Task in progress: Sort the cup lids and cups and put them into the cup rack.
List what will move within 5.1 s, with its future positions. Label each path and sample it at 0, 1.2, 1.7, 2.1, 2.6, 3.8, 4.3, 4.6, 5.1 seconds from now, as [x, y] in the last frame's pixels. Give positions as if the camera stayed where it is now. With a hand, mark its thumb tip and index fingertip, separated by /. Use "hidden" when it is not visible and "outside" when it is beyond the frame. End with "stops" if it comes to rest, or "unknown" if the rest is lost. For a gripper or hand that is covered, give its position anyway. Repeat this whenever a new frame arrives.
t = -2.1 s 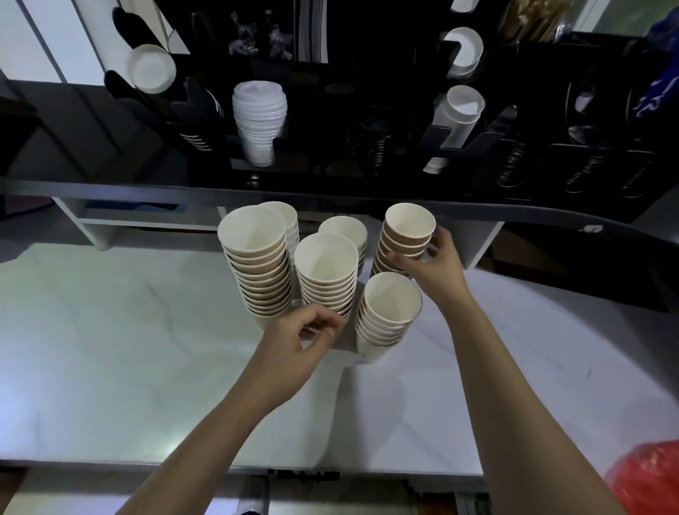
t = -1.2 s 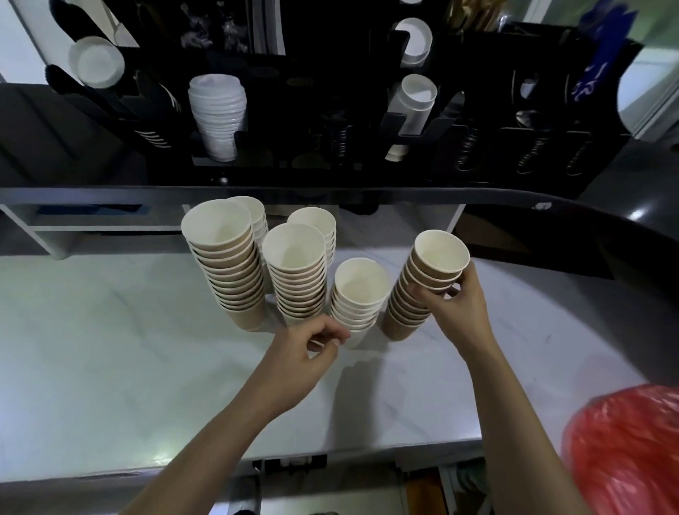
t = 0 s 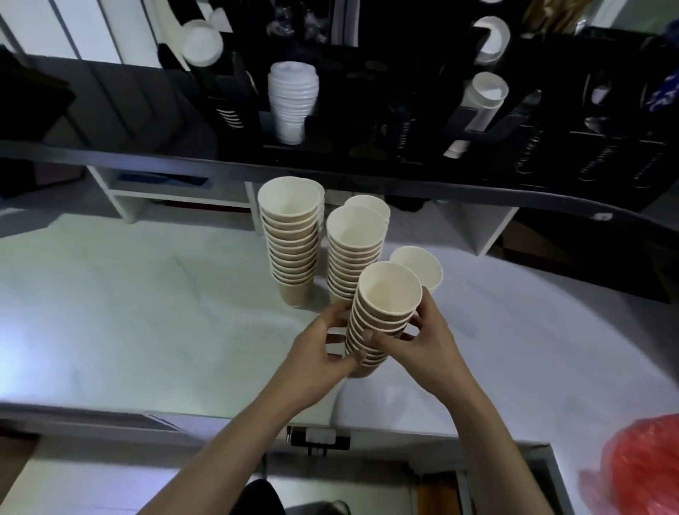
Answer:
brown ribbed paper cup stack: [386, 299] [211, 241] [205, 223] [200, 221] [195, 221] [170, 159] [155, 84] [146, 18] outside
brown ribbed paper cup stack: [371, 334] [198, 272] [189, 254] [181, 249] [177, 250] [147, 219] [147, 219] [147, 219] hidden
brown ribbed paper cup stack: [362, 361] [185, 293] [175, 274] [162, 268] [159, 268] [144, 257] [144, 257] hidden hidden
left hand: [367, 349]/[355, 302] [203, 273]/[188, 244] [201, 258]/[192, 221] [195, 253]/[182, 214] [191, 252]/[177, 214] [161, 203]/[154, 160] [147, 136]/[140, 94] [140, 69]/[123, 16] outside
right hand: [366, 337]/[392, 283] [199, 277]/[226, 230] [192, 255]/[211, 218] [189, 254]/[207, 217] [182, 253]/[208, 214] [147, 188]/[194, 147] [158, 136]/[182, 84] [170, 88]/[179, 7] outside

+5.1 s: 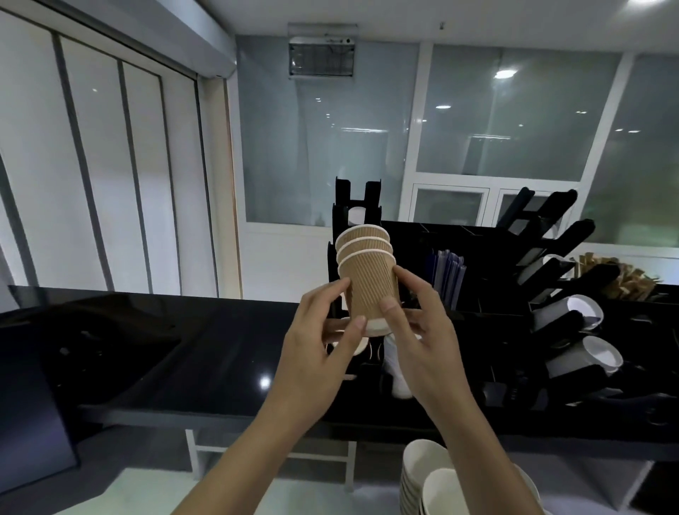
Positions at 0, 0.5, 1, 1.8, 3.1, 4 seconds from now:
brown ribbed paper cup stack: [368, 278] [358, 260] [350, 265] [349, 285] stops
left hand: [362, 319]/[348, 278] [339, 257]/[341, 240] [332, 253]/[337, 250] [334, 282]/[339, 273] [332, 303]/[347, 293] [324, 441]/[340, 425]
right hand: [387, 299]/[395, 268] [383, 260]/[372, 244] [370, 247]/[360, 244] [363, 275]/[359, 267] [379, 293]/[369, 281] [371, 441]/[362, 425]

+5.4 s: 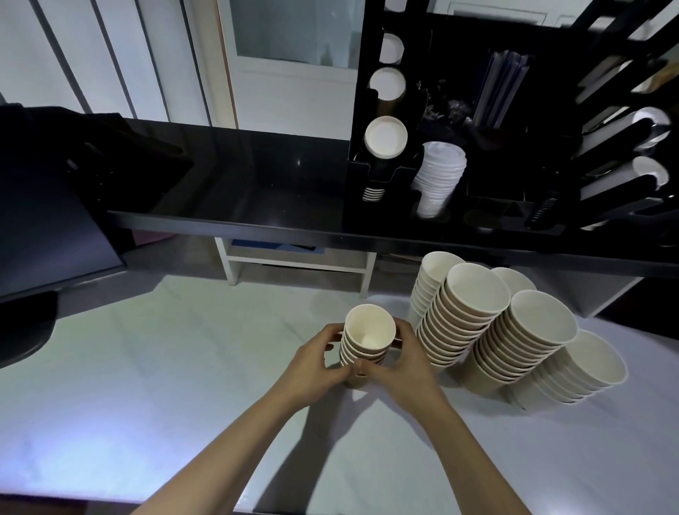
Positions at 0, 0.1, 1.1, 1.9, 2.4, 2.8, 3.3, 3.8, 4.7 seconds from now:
brown ribbed paper cup stack: [368, 336] [369, 335] [370, 334] [365, 336] [366, 339] [366, 343] [368, 342] [366, 328] [370, 292]
brown ribbed paper cup stack: [358, 374] [358, 374] [358, 372] [353, 375] [351, 377] [350, 381] [347, 378] [352, 396] [349, 376]
left hand: [358, 364]/[348, 327] [358, 365]/[349, 326] [357, 364]/[352, 325] [358, 369]/[350, 328] [360, 377]/[350, 330] [360, 385]/[354, 336] [366, 381]/[356, 334] [371, 387]/[358, 349] [363, 354]/[343, 300]
right hand: [354, 367]/[379, 322] [352, 369]/[378, 322] [355, 369]/[378, 324] [353, 372]/[371, 325] [344, 368]/[371, 325] [349, 374]/[369, 329] [347, 371]/[370, 331] [351, 344]/[369, 309] [352, 314]/[378, 268]

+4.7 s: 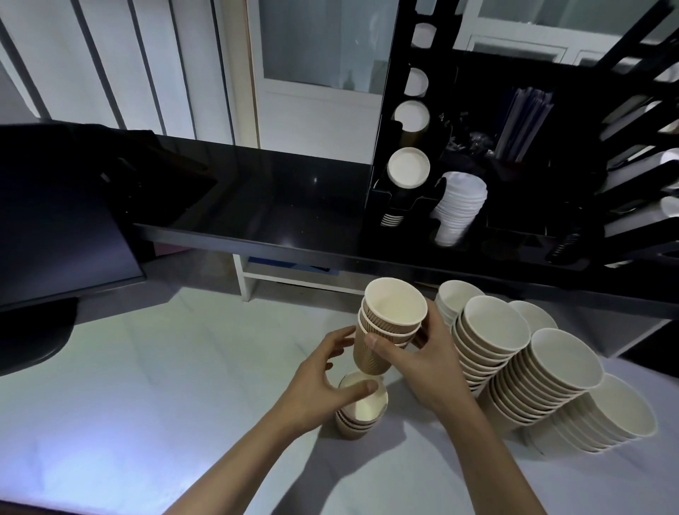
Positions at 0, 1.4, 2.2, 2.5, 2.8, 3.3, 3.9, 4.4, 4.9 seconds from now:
brown ribbed paper cup stack: [388, 323] [445, 165] [452, 63] [440, 74] [434, 70] [429, 84] [421, 96] [416, 100] [420, 96]
left hand: [376, 384]/[357, 326] [438, 185]/[409, 159] [423, 74]/[437, 46] [402, 70]/[428, 35] [403, 61]/[419, 26] [401, 82]/[415, 50] [400, 89]/[408, 70] [394, 98]/[398, 79] [402, 95]/[408, 69]
right hand: [367, 342]/[395, 297] [429, 231]/[490, 157] [465, 87]/[486, 51] [465, 76]/[470, 58] [474, 42]/[464, 44] [462, 54]/[452, 59] [450, 71]/[439, 68] [444, 80]/[437, 69] [452, 87]/[445, 62]

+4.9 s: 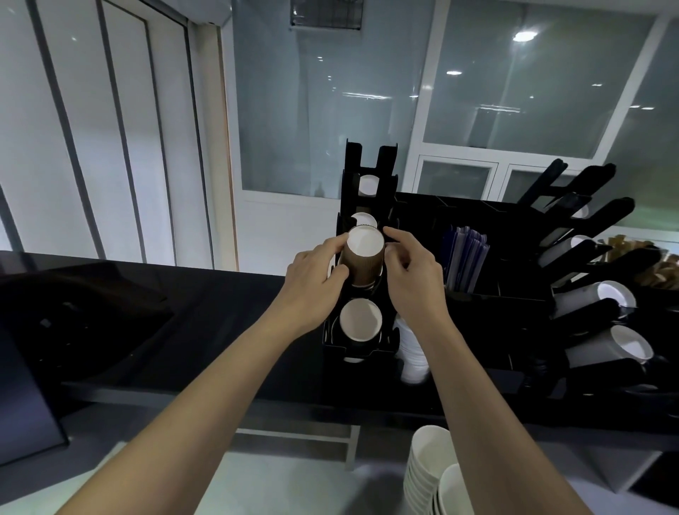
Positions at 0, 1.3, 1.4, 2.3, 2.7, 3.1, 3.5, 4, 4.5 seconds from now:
left hand: [343, 263]/[350, 233] [318, 465]/[338, 423] [311, 490]/[331, 447] outside outside outside outside outside/[305, 501] [372, 510]/[337, 420]
right hand: [391, 249]/[382, 227] [367, 450]/[356, 421] [364, 473]/[354, 444] outside outside outside outside outside/[375, 501] [400, 491]/[413, 451]

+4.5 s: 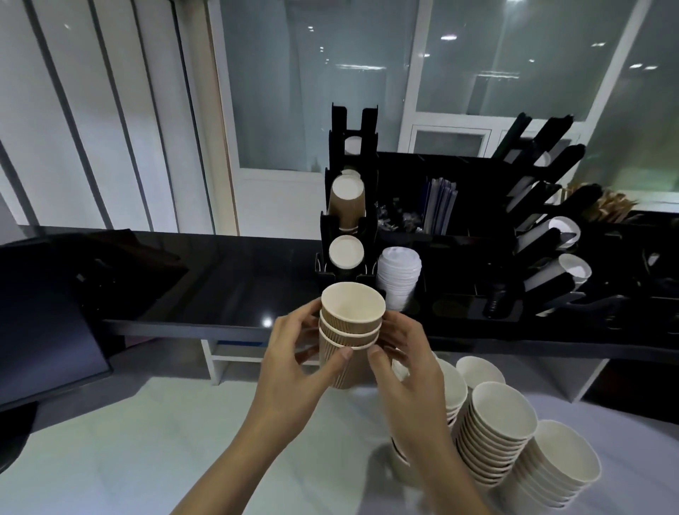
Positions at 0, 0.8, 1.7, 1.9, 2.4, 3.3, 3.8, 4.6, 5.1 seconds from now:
brown ribbed paper cup stack: [349, 332] [399, 190] [376, 109] [373, 108] [366, 112] [358, 129] [359, 135] [358, 163] [358, 166]
left hand: [350, 352]/[324, 301] [380, 223]/[368, 189] [348, 128]/[359, 101] [348, 121]/[356, 96] [341, 121]/[351, 94] [332, 143]/[341, 107] [333, 146]/[339, 114] [337, 182]/[343, 155] [339, 193]/[341, 159]
right hand: [371, 346]/[379, 317] [407, 221]/[424, 185] [391, 128]/[391, 102] [391, 110]/[387, 101] [386, 99]/[379, 101] [377, 104]/[365, 111] [378, 108]/[367, 115] [373, 153]/[364, 150] [382, 163]/[374, 161]

